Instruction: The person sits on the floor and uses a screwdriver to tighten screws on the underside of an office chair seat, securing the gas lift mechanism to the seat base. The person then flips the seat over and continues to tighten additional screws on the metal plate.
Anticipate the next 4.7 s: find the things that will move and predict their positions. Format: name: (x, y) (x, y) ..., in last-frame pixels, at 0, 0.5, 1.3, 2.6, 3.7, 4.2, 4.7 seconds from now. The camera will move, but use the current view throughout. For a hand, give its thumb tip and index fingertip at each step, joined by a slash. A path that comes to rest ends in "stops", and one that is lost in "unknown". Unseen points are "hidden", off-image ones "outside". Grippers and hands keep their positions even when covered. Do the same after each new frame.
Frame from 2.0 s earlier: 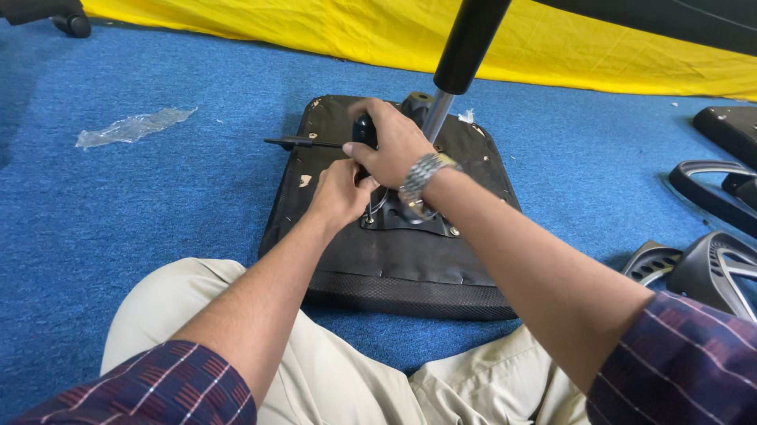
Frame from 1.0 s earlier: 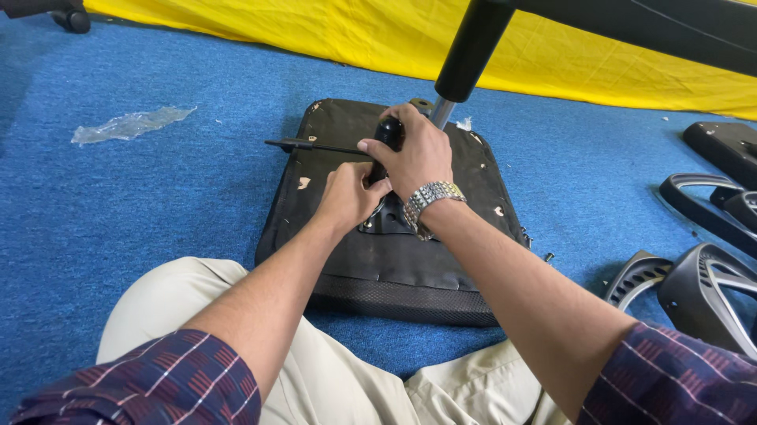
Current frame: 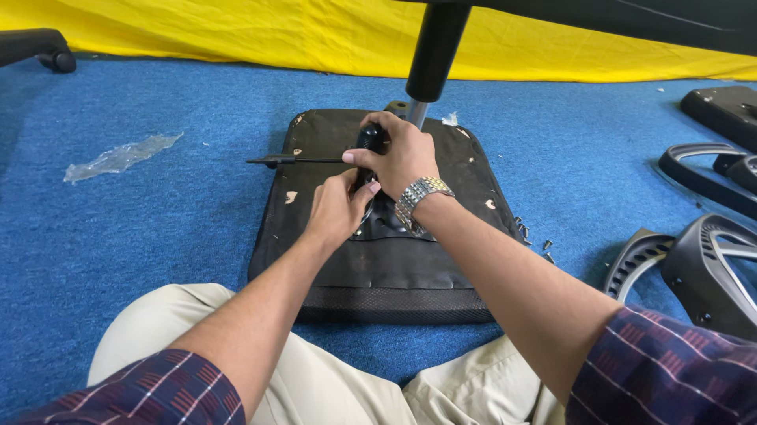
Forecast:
black-handled screwdriver: (365, 168) (357, 167) (351, 165) (367, 156) (382, 156) (368, 168) (366, 167)
left hand: (377, 183)/(364, 190) (369, 180)/(360, 172) (362, 180)/(355, 181) (378, 183)/(369, 174) (387, 185)/(370, 170) (381, 196)/(367, 183) (372, 189)/(361, 177)
right hand: (346, 159)/(368, 131) (351, 155)/(347, 121) (329, 162)/(355, 131) (352, 159)/(373, 135) (360, 147)/(400, 130) (377, 187)/(365, 156) (354, 178)/(385, 162)

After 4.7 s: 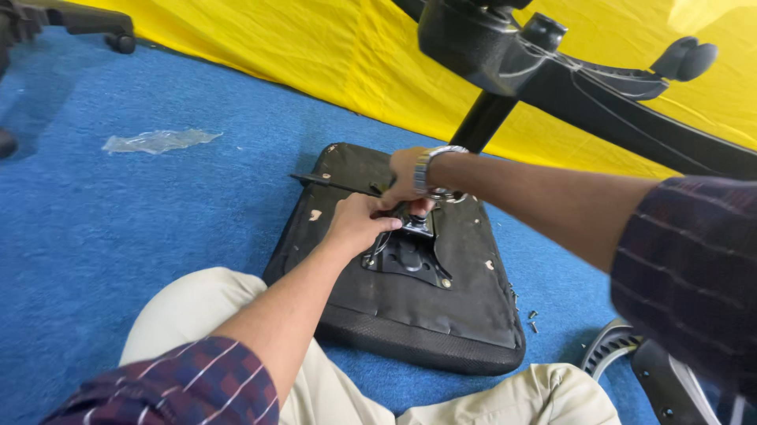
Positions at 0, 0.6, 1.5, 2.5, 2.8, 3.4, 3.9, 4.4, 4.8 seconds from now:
black-handled screwdriver: (396, 203) (396, 207) (399, 203) (406, 209) (405, 214) (418, 216) (480, 248) (460, 258) (458, 254)
left hand: (397, 223)/(387, 210) (403, 230)/(389, 219) (402, 227)/(395, 215) (401, 232)/(391, 214) (402, 232)/(389, 215) (396, 254)/(384, 224) (363, 285)/(353, 236) (357, 282)/(348, 247) (470, 291)/(433, 300)
right hand: (384, 210)/(414, 202) (383, 215)/(409, 209) (387, 212)/(419, 191) (392, 206)/(419, 209) (397, 204)/(420, 210) (406, 213)/(429, 216) (506, 263)/(489, 264) (457, 279)/(474, 272) (456, 264)/(462, 259)

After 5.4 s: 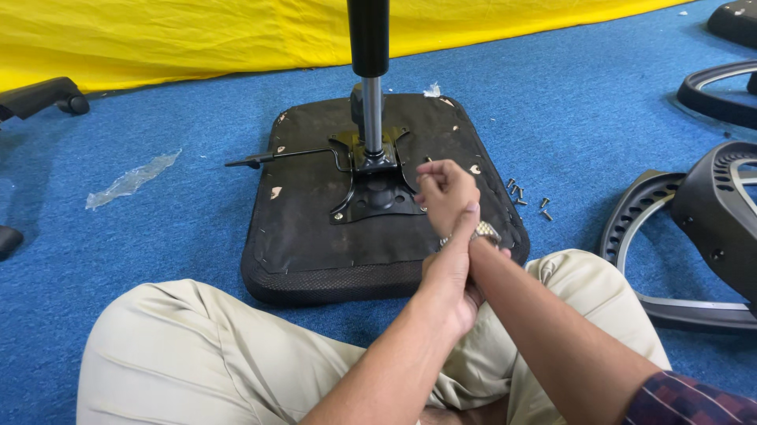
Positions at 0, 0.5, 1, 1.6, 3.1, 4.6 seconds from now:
black-handled screwdriver: (431, 164) (431, 164) (452, 188) (499, 188) (476, 190) (496, 188)
black chair seat with gas lift and base: (378, 192) (378, 192) (378, 192) (376, 190) (352, 173) (345, 183)
left hand: (470, 210)/(484, 239) (469, 253)/(427, 243) (373, 263)/(362, 279) (359, 265)/(359, 284) (374, 248)/(280, 256) (333, 243)/(257, 289)
right hand: (427, 177)/(423, 171) (408, 227)/(402, 219) (454, 210)/(473, 196) (487, 204)/(521, 198) (448, 180)/(461, 196) (475, 206)/(497, 215)

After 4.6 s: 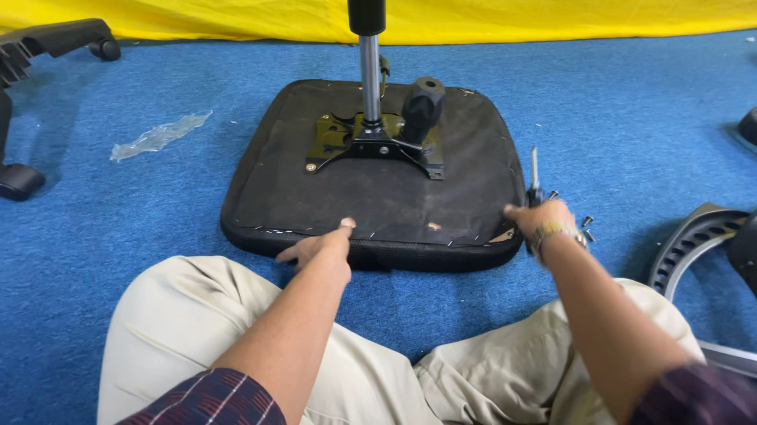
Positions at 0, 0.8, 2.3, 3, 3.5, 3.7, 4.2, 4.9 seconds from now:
black-handled screwdriver: (535, 194) (517, 239) (539, 260) (472, 209) (446, 230) stops
black chair seat with gas lift and base: (376, 168) (369, 171) (383, 192) stops
left hand: (356, 229)/(273, 265) (329, 224)/(266, 233) (347, 256)/(298, 260) (421, 239)/(399, 215) (411, 224)/(410, 214) (405, 205)/(406, 208) (398, 201)/(396, 209) (402, 215)/(407, 212)
right hand: (506, 210)/(528, 222) (477, 227)/(486, 252) (480, 235)/(486, 256) (478, 218)/(512, 204) (555, 202)/(552, 203) (570, 231)/(573, 226) (582, 221)/(589, 219) (562, 223)/(571, 223)

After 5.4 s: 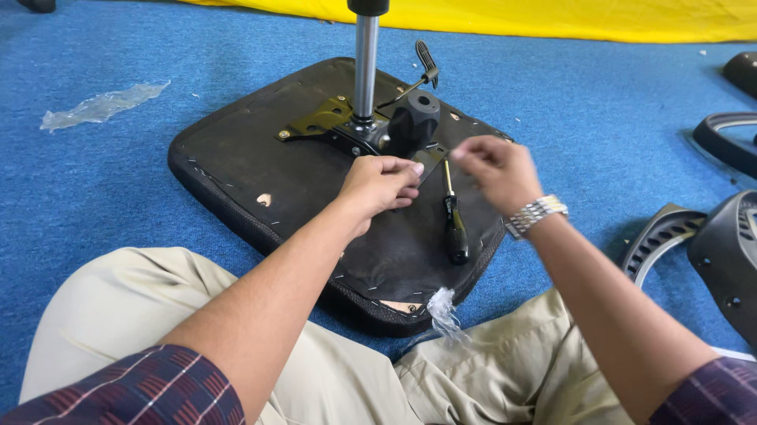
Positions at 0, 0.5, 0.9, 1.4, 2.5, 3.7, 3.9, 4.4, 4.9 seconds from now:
black-handled screwdriver: (453, 213) (453, 213) (453, 213) (453, 213) (453, 213) (453, 213) (453, 213) (448, 213) (440, 149)
small metal screw: (451, 156) (421, 174) (417, 176) (414, 180) (407, 197) (408, 196) stops
small metal washer: (451, 156) (387, 185) (386, 191) (389, 190) (388, 202) (393, 203) (393, 201) (393, 204) hidden
left hand: (417, 170)/(418, 174) (408, 177)/(405, 182) (408, 180)/(405, 184) (414, 178)/(414, 178) (368, 176)/(361, 182) (405, 199)/(407, 198) (407, 198)/(405, 197) (412, 201)/(409, 199) (413, 195)/(409, 196)
right hand: (458, 157)/(459, 157) (432, 166)/(428, 158) (427, 168)/(424, 157) (420, 179)/(421, 169) (415, 189)/(412, 192) (410, 194)/(418, 195) (409, 193)/(421, 196) (452, 231)/(485, 193) (490, 111)/(531, 103)

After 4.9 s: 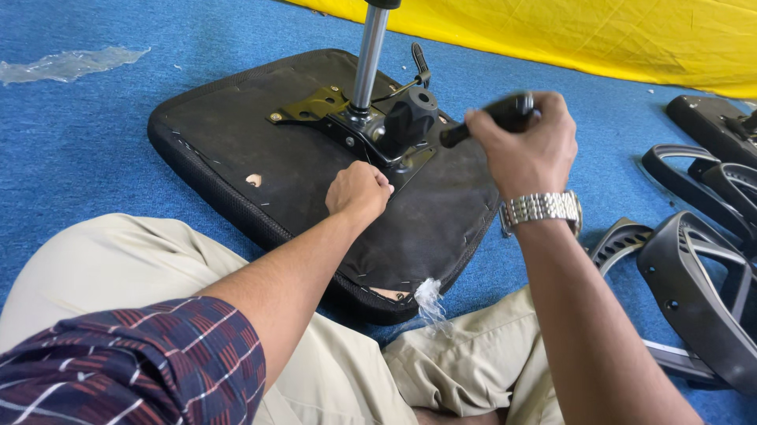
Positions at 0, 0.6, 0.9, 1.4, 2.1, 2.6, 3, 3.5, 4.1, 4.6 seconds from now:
black-handled screwdriver: (464, 132) (428, 114) (433, 121) (428, 126) (433, 118) (437, 120) (425, 120) (433, 126) (437, 128) (441, 136)
right hand: (475, 116)/(511, 113) (447, 69)/(477, 75) (449, 78)/(475, 85) (440, 83)/(470, 91) (446, 87)/(461, 66) (439, 84)/(485, 78) (427, 93)/(450, 63) (419, 93)/(448, 69) (429, 96)/(450, 69) (422, 88)/(455, 48)

